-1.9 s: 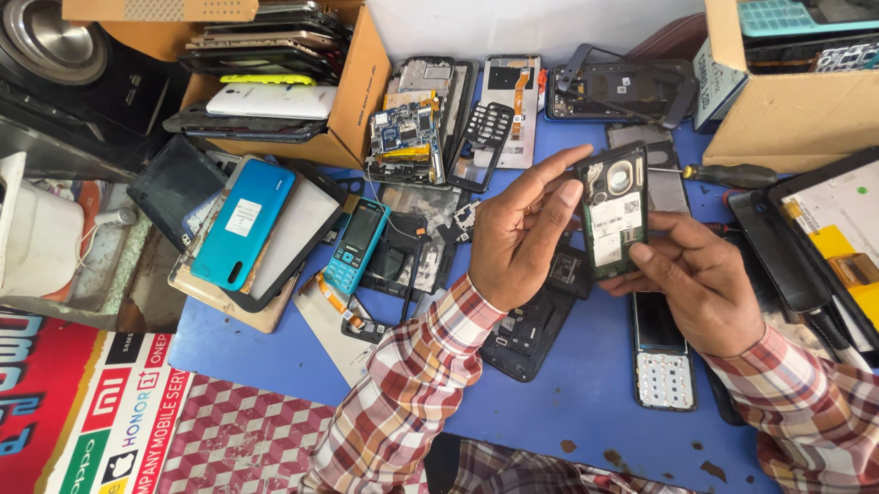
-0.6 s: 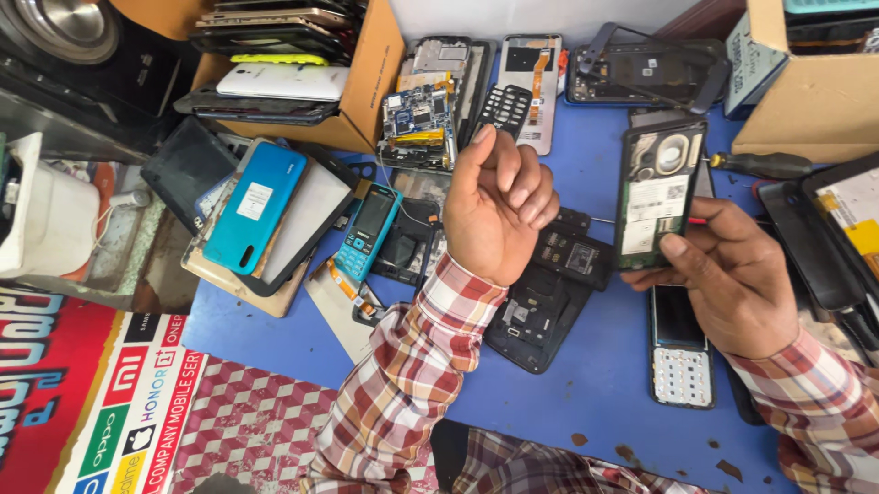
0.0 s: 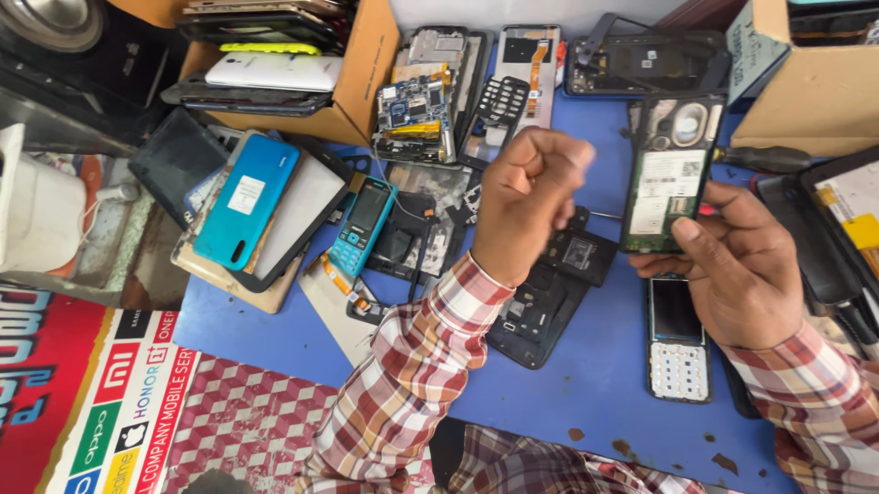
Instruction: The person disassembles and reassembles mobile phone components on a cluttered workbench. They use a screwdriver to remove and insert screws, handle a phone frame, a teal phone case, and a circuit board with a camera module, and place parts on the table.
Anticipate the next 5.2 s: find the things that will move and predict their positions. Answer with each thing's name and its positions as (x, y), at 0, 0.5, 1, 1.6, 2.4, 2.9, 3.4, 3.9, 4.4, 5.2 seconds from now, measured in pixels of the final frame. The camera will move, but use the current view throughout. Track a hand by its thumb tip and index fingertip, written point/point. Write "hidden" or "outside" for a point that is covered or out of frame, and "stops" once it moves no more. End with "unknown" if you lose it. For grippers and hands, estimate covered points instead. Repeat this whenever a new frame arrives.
black keypad phone with exposed circuit board: (670, 174) (635, 180) (479, 111) (538, 126) (656, 189) (658, 197) (654, 202) (641, 204) (631, 211) (638, 208)
pink and black screwdriver: hidden hidden (681, 227) (674, 211) hidden hidden hidden hidden hidden hidden
left hand: (578, 157)/(583, 151) (663, 226)/(636, 128) (463, 110)/(497, 71) (547, 135)/(527, 95) (642, 200)/(634, 140) (637, 206)/(644, 172) (630, 196)/(627, 184) (619, 192)/(615, 167) (619, 190)/(610, 140) (625, 194)/(619, 123)
right hand: (691, 226)/(678, 186) (637, 268)/(658, 195) (739, 175)/(744, 157) (659, 210)/(679, 204) (676, 228)/(673, 204) (672, 233)/(670, 212) (670, 239)/(666, 217) (657, 241)/(659, 219) (648, 246)/(645, 229) (652, 244)/(650, 226)

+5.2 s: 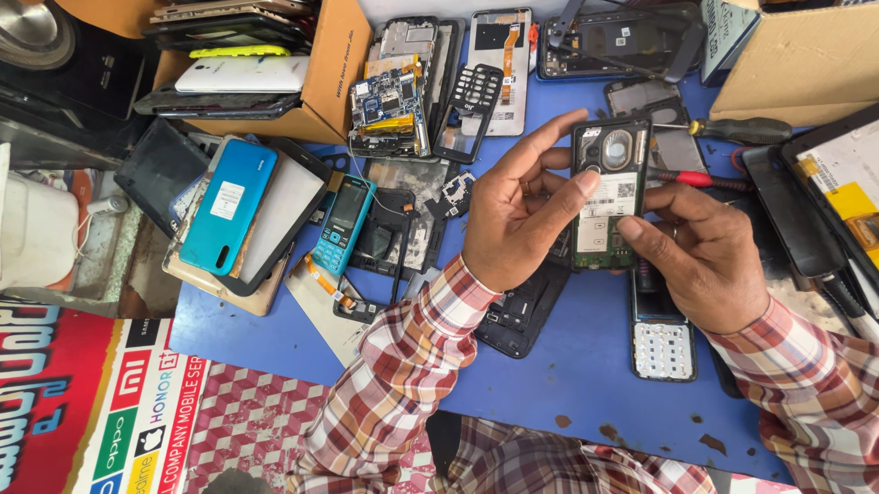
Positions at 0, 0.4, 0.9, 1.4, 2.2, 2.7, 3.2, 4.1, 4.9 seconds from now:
black keypad phone with exposed circuit board: (608, 193) (606, 195) (609, 194) (606, 193) (604, 198) (603, 197) (596, 201) (595, 203) (586, 210)
left hand: (590, 182)/(581, 110) (585, 181)/(581, 132) (588, 176)/(585, 122) (583, 173)/(573, 108) (583, 179)/(578, 118) (570, 171)/(574, 113) (567, 181)/(567, 124) (575, 182)/(568, 126) (567, 187)/(562, 136)
right hand: (627, 229)/(625, 211) (626, 229)/(624, 212) (632, 228)/(622, 211) (632, 226)/(622, 211) (627, 229)/(619, 215) (637, 219)/(618, 212) (625, 230)/(616, 220) (618, 238)/(615, 221) (611, 243)/(612, 233)

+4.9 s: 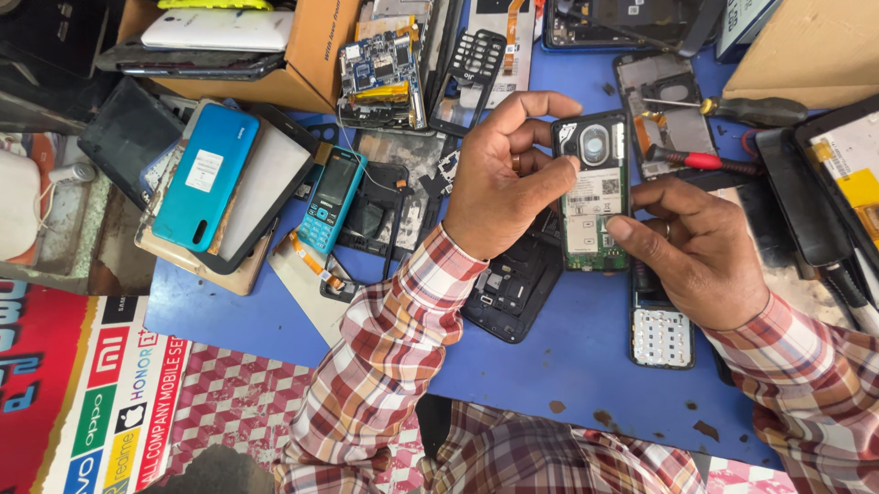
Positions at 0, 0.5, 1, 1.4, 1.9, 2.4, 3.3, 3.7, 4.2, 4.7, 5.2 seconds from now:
black keypad phone with exposed circuit board: (595, 191) (604, 181) (623, 174) (631, 180) (640, 188) (616, 196) (610, 196) (576, 151) (590, 144) (577, 167) (582, 174)
pink and black screwdriver: (651, 256) (652, 254) (664, 248) (686, 249) (695, 249) (646, 258) (647, 261) (624, 251) (629, 234) (655, 217) (699, 223)
left hand: (578, 165)/(576, 109) (586, 152)/(588, 92) (570, 135)/(588, 80) (580, 147)/(589, 82) (590, 155)/(597, 92) (601, 164)/(599, 112) (604, 170)/(586, 107) (567, 132)/(546, 73) (574, 142)/(549, 66) (574, 143)/(559, 88) (585, 145)/(576, 92)
right hand: (616, 228)/(618, 216) (630, 212)/(623, 197) (658, 199)/(638, 193) (654, 218)/(633, 200) (684, 188)/(640, 206) (637, 228)/(629, 220) (637, 222)/(630, 222) (622, 229)/(609, 219) (631, 219)/(624, 199) (659, 200)/(642, 184) (703, 212)/(707, 180)

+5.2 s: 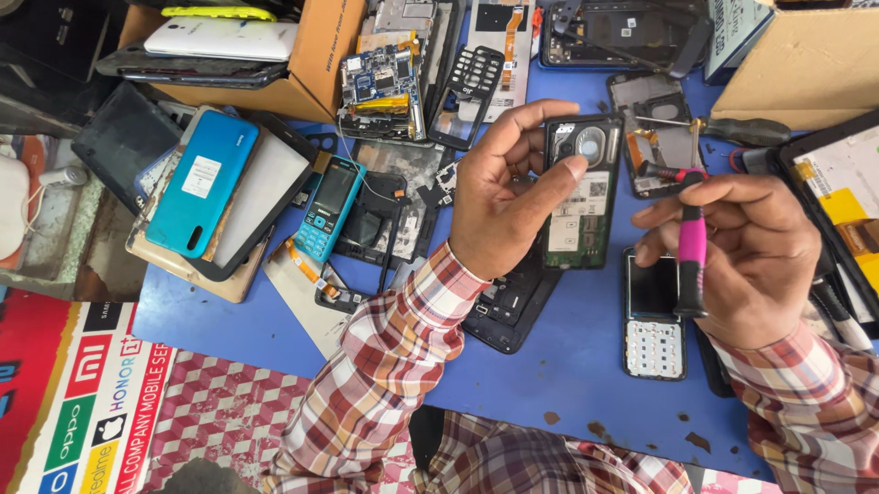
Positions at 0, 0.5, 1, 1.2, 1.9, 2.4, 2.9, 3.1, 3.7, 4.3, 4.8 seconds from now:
black keypad phone with exposed circuit board: (580, 191) (589, 193) (595, 192) (598, 193) (538, 131) (566, 156) (600, 169) (598, 177) (590, 187) (597, 192) (609, 192)
pink and black screwdriver: (691, 239) (750, 254) (725, 269) (730, 265) (664, 275) (712, 231) (708, 225) (705, 234) (688, 242) (687, 241) (703, 223)
left hand: (582, 163)/(573, 112) (590, 168)/(587, 116) (594, 174)/(591, 121) (601, 178)/(599, 121) (523, 122)/(495, 86) (548, 139)/(525, 91) (566, 144)/(567, 84) (566, 147)/(573, 84) (578, 153)/(584, 94) (581, 161)/(588, 108) (576, 152)/(583, 92)
right hand: (694, 228)/(697, 198) (720, 236)/(730, 210) (690, 251)/(712, 211) (685, 237)/(706, 202) (619, 248)/(628, 222) (660, 219)/(674, 195) (628, 229)/(649, 197) (623, 236)/(650, 206) (613, 250)/(635, 216) (618, 241)/(636, 213) (647, 215)/(649, 202)

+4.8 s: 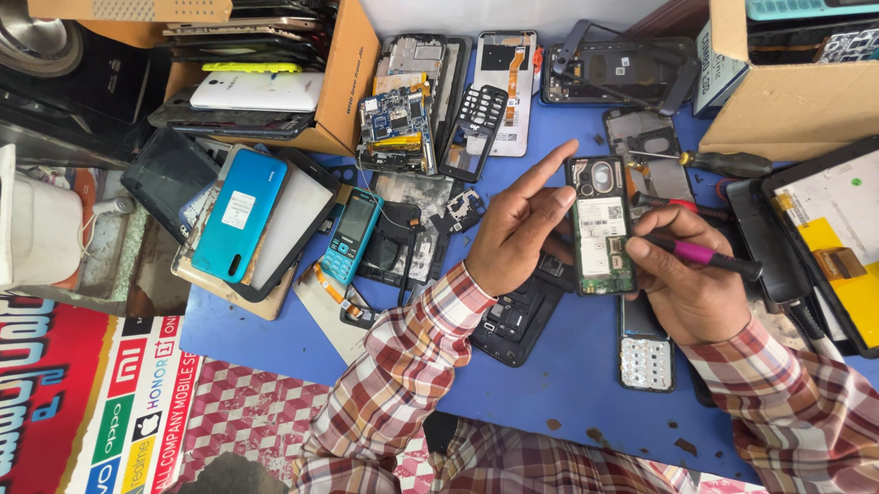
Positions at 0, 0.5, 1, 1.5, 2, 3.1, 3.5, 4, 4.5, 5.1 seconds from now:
black keypad phone with exposed circuit board: (602, 225) (602, 229) (579, 234) (565, 209) (566, 214) (571, 217) (575, 219) (583, 228) stops
pink and black screwdriver: (689, 251) (691, 254) (668, 270) (665, 266) (664, 267) (665, 269) (662, 273) (683, 289) (677, 283) (675, 284)
left hand: (569, 194)/(575, 138) (567, 194)/(578, 151) (576, 203)/(577, 158) (556, 185)/(543, 138) (559, 192)/(546, 140) (555, 194)/(550, 148) (564, 195)/(562, 149) (583, 209)/(581, 155) stops
right hand: (638, 244)/(641, 232) (647, 246)/(644, 233) (615, 269)/(618, 250) (616, 263)/(614, 247) (611, 269)/(614, 249) (609, 274)/(617, 250) (602, 280)/(612, 255) (652, 257)/(673, 233) (642, 252)/(671, 232) (641, 252)/(667, 236)

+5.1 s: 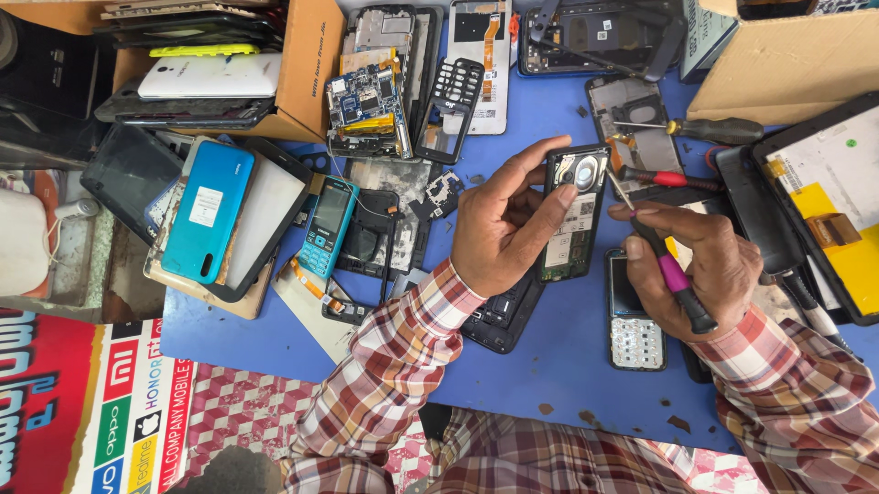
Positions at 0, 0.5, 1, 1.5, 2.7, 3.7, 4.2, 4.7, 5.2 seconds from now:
black keypad phone with exposed circuit board: (571, 213) (569, 210) (571, 209) (570, 208) (565, 212) (567, 213) (587, 229) (593, 226) (624, 235)
pink and black screwdriver: (668, 266) (666, 265) (669, 269) (666, 271) (676, 278) (698, 264) (671, 244) (669, 248) (686, 255)
left hand: (569, 195)/(561, 134) (569, 191)/(561, 132) (569, 192)/(562, 133) (566, 190)/(562, 133) (556, 185)/(563, 140) (561, 193)/(562, 140) (582, 211)/(579, 156) (582, 225)/(589, 168) (591, 248)/(602, 218)
right hand: (631, 234)/(658, 216) (628, 232)/(655, 214) (628, 234)/(657, 219) (626, 238)/(651, 223) (636, 242)/(664, 222) (655, 223)/(685, 208) (624, 230)/(615, 213) (623, 233)/(613, 217) (643, 230)/(643, 198)

